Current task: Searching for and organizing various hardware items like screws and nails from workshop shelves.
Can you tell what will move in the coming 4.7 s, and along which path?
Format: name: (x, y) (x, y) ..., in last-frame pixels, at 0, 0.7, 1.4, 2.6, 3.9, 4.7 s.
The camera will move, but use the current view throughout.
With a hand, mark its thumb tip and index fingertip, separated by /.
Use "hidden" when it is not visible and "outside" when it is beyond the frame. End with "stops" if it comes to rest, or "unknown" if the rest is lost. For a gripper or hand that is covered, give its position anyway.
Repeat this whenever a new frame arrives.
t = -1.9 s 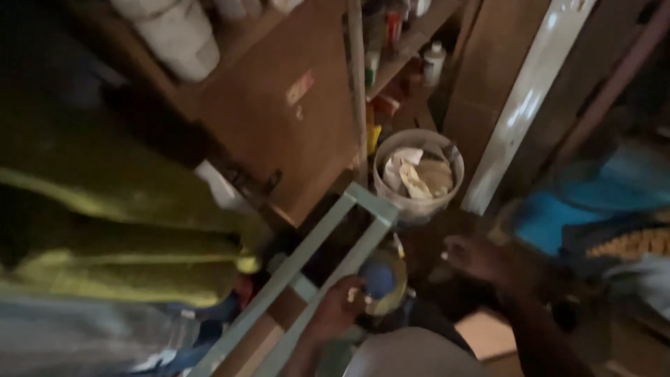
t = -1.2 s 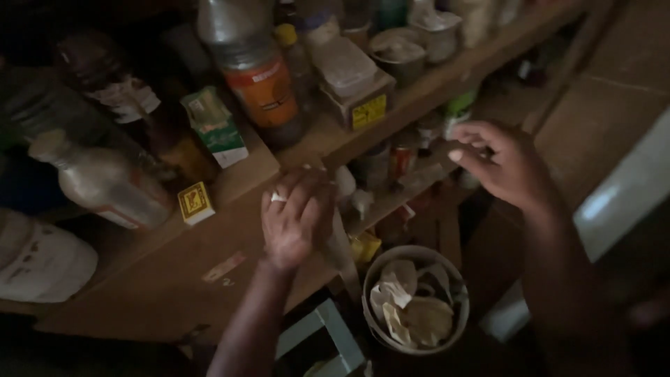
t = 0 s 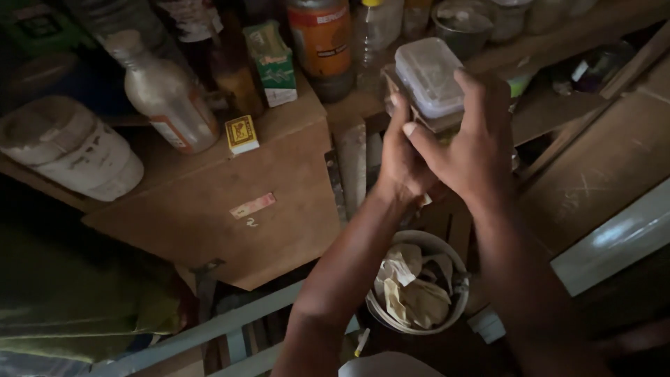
brown cardboard screw box with yellow label: (421, 113) (407, 221) (285, 329) outside outside outside
clear plastic lidded container: (431, 75) (411, 55) hidden hidden hidden hidden
left hand: (395, 99)/(448, 96) (356, 216)/(412, 205) (269, 332)/(305, 299) outside outside outside
right hand: (422, 120)/(470, 65) (418, 93)/(448, 62) (297, 350)/(293, 312) outside/(155, 373) outside outside

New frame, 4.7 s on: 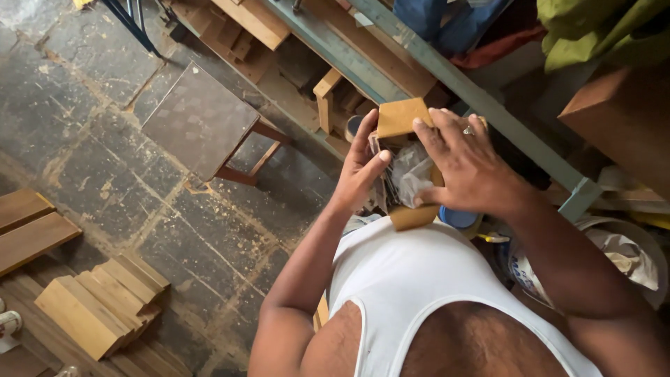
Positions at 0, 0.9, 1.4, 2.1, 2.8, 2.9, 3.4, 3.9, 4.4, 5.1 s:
brown cardboard screw box with yellow label: (408, 171) (410, 179) (411, 180) (407, 180) (405, 170) (409, 168) (433, 170) (451, 179) (468, 176) (524, 193)
small white plastic bag: (412, 174) (442, 150) (456, 147) (457, 151) (401, 175) (402, 171) (427, 164) hidden hidden hidden
left hand: (387, 155)/(374, 112) (381, 152)/(377, 130) (382, 156)/(378, 134) (382, 160)/(376, 138) (380, 152)/(376, 129) (378, 150)/(374, 123) (393, 149)/(400, 130) (417, 149)/(414, 142) (435, 141)/(445, 140) (503, 157)/(512, 150)
right hand: (412, 209)/(420, 121) (447, 158)/(448, 141) (479, 131)/(469, 125) (486, 132)/(467, 125) (431, 185)/(415, 181) (433, 197)/(412, 187) (442, 204)/(459, 167) (484, 196)/(553, 166) (457, 208)/(484, 185) (467, 216)/(515, 197)

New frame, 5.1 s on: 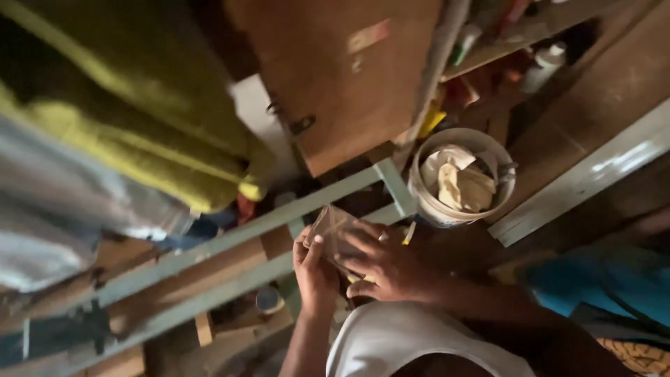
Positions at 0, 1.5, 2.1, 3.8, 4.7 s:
brown cardboard screw box with yellow label: (343, 239) outside hidden outside outside
left hand: (314, 238)/(313, 225) outside outside outside outside
right hand: (348, 290)/(341, 252) outside outside unknown

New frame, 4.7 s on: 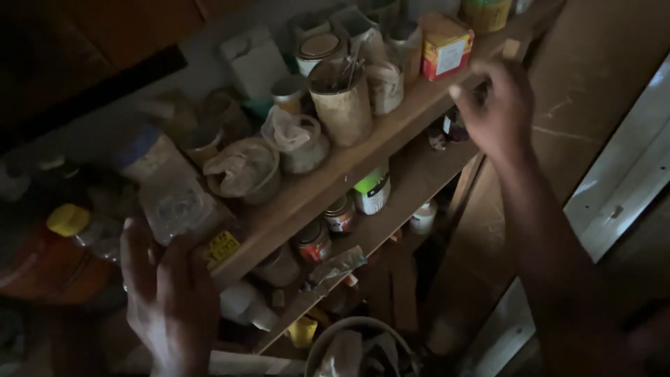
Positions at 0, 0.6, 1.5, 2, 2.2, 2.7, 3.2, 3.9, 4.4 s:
red and yellow cardboard box: (446, 48) (483, 75) (373, 300) (375, 303) (371, 301) (373, 306) (379, 297) (369, 296) (369, 299)
small clear plastic packet: hidden hidden hidden hidden (379, 308) (382, 304) (405, 246) (395, 310) (370, 358)
left hand: (194, 250)/(183, 233) (343, 308)/(321, 294) (341, 292)/(371, 271) (341, 290)/(371, 275) (335, 293)/(366, 277) (338, 294)/(367, 278) (337, 287)/(360, 275) (330, 293)/(361, 278) (332, 296)/(356, 279)
right hand: (457, 88)/(478, 72) (502, 111)/(551, 64) (396, 330)/(390, 286) (401, 335)/(403, 316) (403, 365)/(401, 341) (385, 327)/(373, 286) (411, 230)/(399, 222) (386, 328)/(379, 304) (374, 360)/(342, 331)

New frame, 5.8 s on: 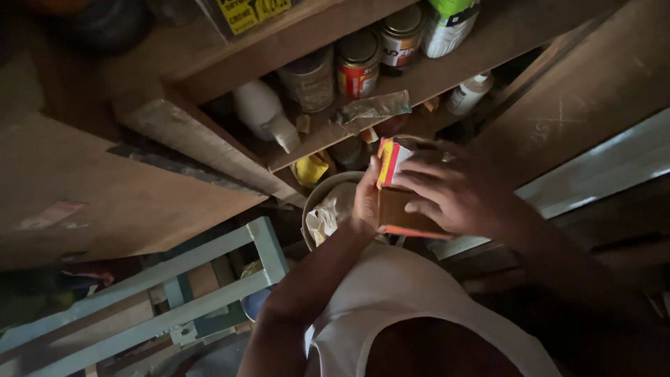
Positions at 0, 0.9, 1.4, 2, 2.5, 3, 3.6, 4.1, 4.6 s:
red and yellow cardboard box: (406, 173) (433, 163) (450, 166) (498, 134) outside outside stops
small white plastic tub: hidden outside outside outside outside outside (619, 14) (440, 166) (435, 175)
crumpled translucent plastic bag: hidden hidden outside outside outside outside outside (489, 116) (484, 118)
left hand: (370, 158)/(409, 158) (390, 154)/(433, 150) (412, 153)/(445, 152) (429, 113)/(481, 117) (465, 14)/outside outside (481, 94)/(484, 82) (408, 140)/(433, 131) (405, 146)/(430, 138)
right hand: (413, 196)/(410, 171) (457, 153)/(459, 138) (464, 153)/(466, 129) (484, 176)/(510, 127) outside outside (645, 14)/outside (497, 119)/(497, 106) (515, 97)/(498, 85)

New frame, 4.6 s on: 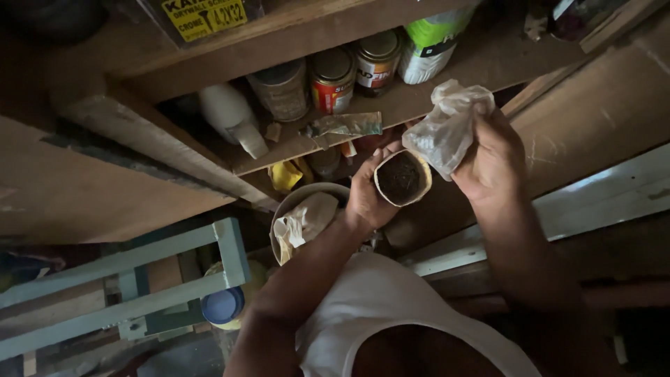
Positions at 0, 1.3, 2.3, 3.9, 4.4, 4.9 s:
small white plastic tub: (402, 178) outside hidden hidden hidden hidden
crumpled translucent plastic bag: (448, 126) outside hidden hidden hidden hidden
tall beige can of hardware: outside outside (402, 176) hidden hidden hidden
left hand: (378, 149)/(402, 143) (398, 148)/(428, 142) (373, 164)/(407, 167) (371, 175)/(381, 164) (386, 135)/(386, 115) (377, 176)/(386, 174)
right hand: (479, 108)/(464, 95) outside (420, 205)/(443, 183) unknown

